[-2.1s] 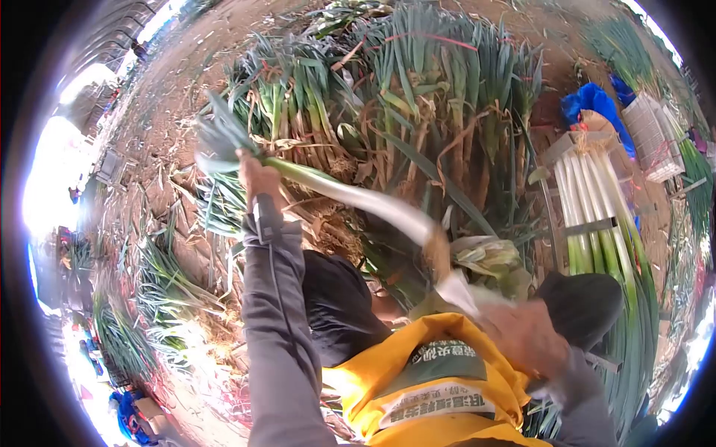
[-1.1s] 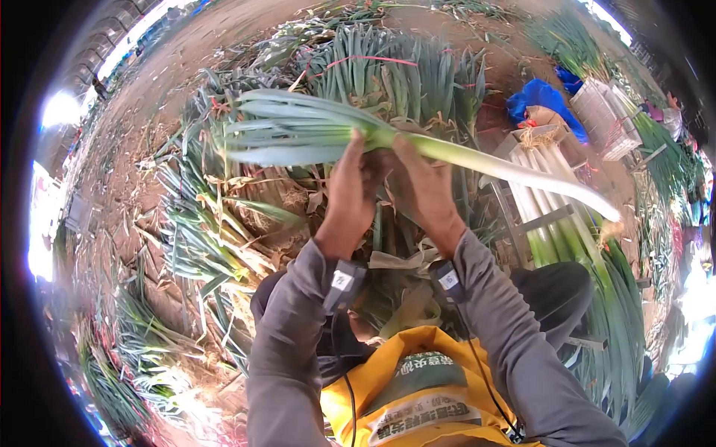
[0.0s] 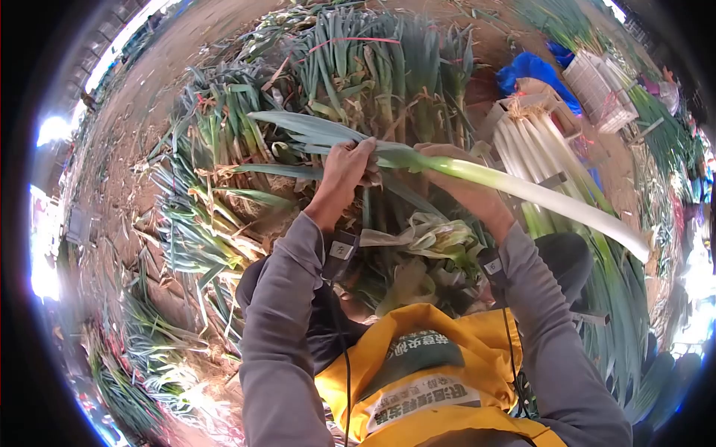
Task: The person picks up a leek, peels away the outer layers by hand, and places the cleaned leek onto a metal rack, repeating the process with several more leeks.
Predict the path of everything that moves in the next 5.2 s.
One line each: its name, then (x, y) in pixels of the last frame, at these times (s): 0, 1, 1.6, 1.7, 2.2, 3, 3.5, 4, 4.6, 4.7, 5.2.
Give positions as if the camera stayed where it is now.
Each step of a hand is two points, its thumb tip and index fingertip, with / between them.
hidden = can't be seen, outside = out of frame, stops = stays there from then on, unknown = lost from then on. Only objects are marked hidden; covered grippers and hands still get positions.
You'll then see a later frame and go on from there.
long white-stemmed leek: (447, 167) (655, 172) (560, 214) (559, 214) (559, 208) (560, 207) (561, 205) (559, 210) (558, 207) stops
left hand: (375, 138)/(377, 153) (460, 157)/(458, 161) (529, 156)/(524, 163) (531, 158)/(527, 165) (537, 143)/(529, 151) (540, 146)/(533, 153) (537, 145)/(527, 150) (537, 145)/(528, 152) (538, 144)/(529, 150) (538, 143)/(528, 150) (534, 146)/(524, 156)
right hand: (430, 172)/(424, 153) (657, 195)/(663, 178) (571, 233)/(576, 222) (571, 232)/(576, 220) (564, 220)/(572, 216) (597, 285)/(604, 280) (589, 229)/(602, 226) (574, 238)/(577, 209) (565, 222)/(573, 204) (564, 216)/(569, 202) (556, 218)/(560, 199)

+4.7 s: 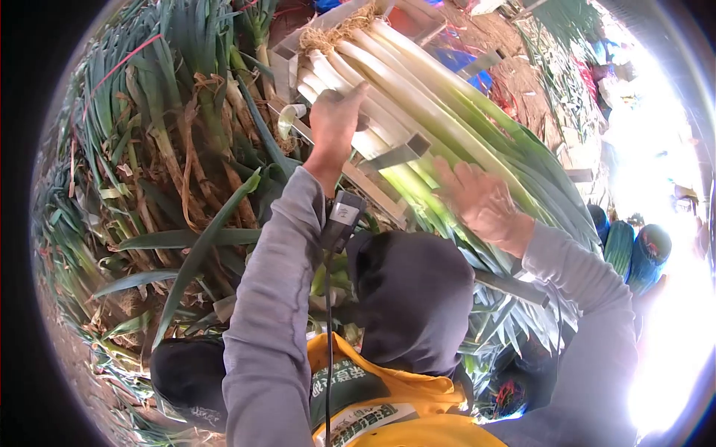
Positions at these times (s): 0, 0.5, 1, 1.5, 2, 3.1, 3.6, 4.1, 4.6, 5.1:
peeled leek with green leaves: (475, 151) (475, 151) (475, 151) (475, 151) (475, 151) (475, 151) (481, 143) (479, 152) (503, 135) (490, 151)
left hand: (364, 81)/(354, 97) (358, 91)/(350, 109) (338, 103)/(336, 117) (338, 107)/(336, 107) (355, 139)/(362, 120) (341, 113)/(365, 91) (358, 104)/(364, 93) (343, 108)/(367, 91) (336, 115)/(363, 91) (334, 114)/(363, 90)
right hand: (443, 193)/(446, 167) (430, 192)/(430, 160) (423, 184)/(435, 154) (422, 183)/(423, 155) (433, 176)/(435, 147) (439, 188)/(433, 160) (483, 161)/(490, 142) (474, 165)/(480, 145) (496, 143)/(492, 144) (487, 167)/(486, 164)

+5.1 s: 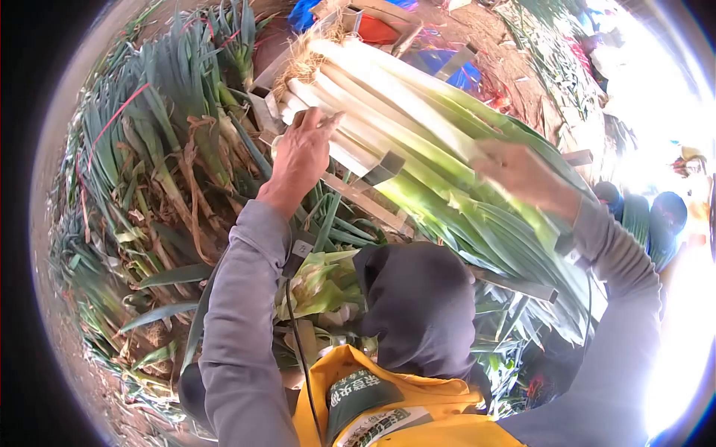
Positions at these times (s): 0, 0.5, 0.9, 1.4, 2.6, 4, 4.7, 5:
peeled leek with green leaves: (472, 152) (435, 179) (422, 193) (429, 198) (410, 198) hidden hidden hidden
left hand: (317, 141)/(340, 112) (321, 131)/(325, 112) (309, 134)/(308, 123) (339, 110)/(336, 102) (285, 196)/(286, 187) (249, 325)/(257, 309) (250, 389)/(244, 367) (216, 378)/(208, 358)
right hand: (470, 169)/(472, 165) (454, 205)/(452, 182) (436, 214)/(437, 189) (449, 224)/(463, 204) (433, 227)/(440, 212) (475, 137)/(480, 135) (166, 238)/(174, 216) (188, 242)/(202, 229)

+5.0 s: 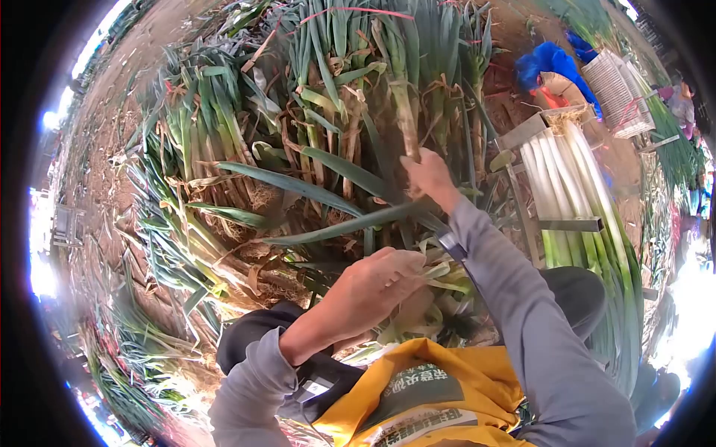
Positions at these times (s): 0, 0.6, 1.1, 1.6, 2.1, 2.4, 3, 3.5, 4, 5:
thick leek with broad leaves: (404, 106) (419, 152) (392, 209) (332, 216) (156, 246) (215, 271) (251, 294) (237, 250) (285, 241) (296, 267)
slender leek with dry skin: hidden (442, 163) (432, 210) (408, 186) (410, 201) (401, 237) stops
left hand: (417, 285)/(423, 261) (338, 166)/(350, 167) (362, 140)/(380, 145) (323, 156)/(315, 144) (111, 226)/(110, 210) (131, 237)/(143, 190) (139, 199)/(171, 154) (139, 192)/(154, 159) (166, 166)/(191, 132) (189, 188)/(229, 146)
right hand: (401, 159)/(412, 161) (402, 252)/(409, 243) (406, 351)/(415, 313) (384, 346)/(380, 324) (418, 267)/(422, 248) (231, 281)/(236, 236) (285, 335)/(283, 294) (377, 316)/(373, 281) (297, 243)/(307, 223) (270, 242)/(270, 207)

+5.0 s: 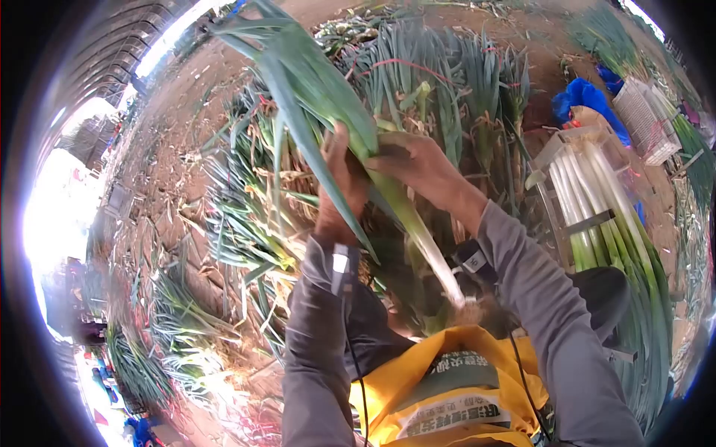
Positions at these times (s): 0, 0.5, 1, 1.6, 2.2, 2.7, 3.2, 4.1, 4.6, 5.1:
thick leek with broad leaves: (386, 184) (391, 199) (320, 171) (342, 189) (362, 183) (359, 177) (273, 195) (270, 222) (284, 199) (294, 175)
left hand: (339, 125)/(359, 116) (357, 120)/(373, 112) (280, 128)/(281, 121) (269, 130)/(273, 124) (284, 126)/(307, 121) (299, 111)/(331, 95) (203, 170)/(216, 154) (222, 206)/(232, 196) (228, 193)/(224, 189) (222, 158)/(241, 150)
right hand: (374, 166)/(375, 153) (381, 163)/(384, 157) (457, 291)/(453, 279) (371, 196)/(371, 198) (392, 199)/(393, 200) (423, 235)/(426, 231) (425, 228)/(417, 215) (426, 301)/(433, 309) (534, 283)/(531, 283) (382, 211)/(380, 199)

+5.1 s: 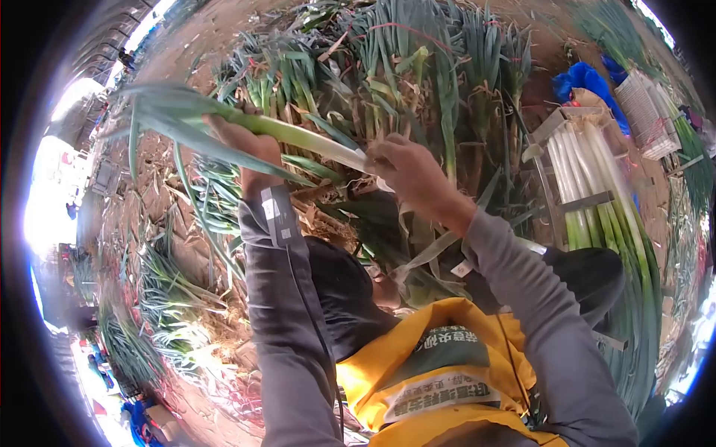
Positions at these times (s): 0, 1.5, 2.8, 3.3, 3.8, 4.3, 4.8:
thick leek with broad leaves: (280, 131) (300, 129) (678, 241) (603, 225) (591, 218) stops
slender leek with dry skin: (450, 151) (450, 151) (450, 151) (450, 151) (450, 151) (450, 151) (436, 128)
left hand: (204, 116)/(224, 107) (262, 134)/(236, 130) (490, 130)/(488, 136) (583, 159)/(577, 168) (579, 161)/(573, 166) (459, 106)/(462, 110) (361, 113)/(368, 115)
right hand: (374, 171)/(372, 158) (425, 248)/(420, 240) (681, 267)/(687, 257) (606, 239)/(613, 228) (595, 235)/(599, 228) (572, 138)/(571, 144) (431, 134)/(436, 132)

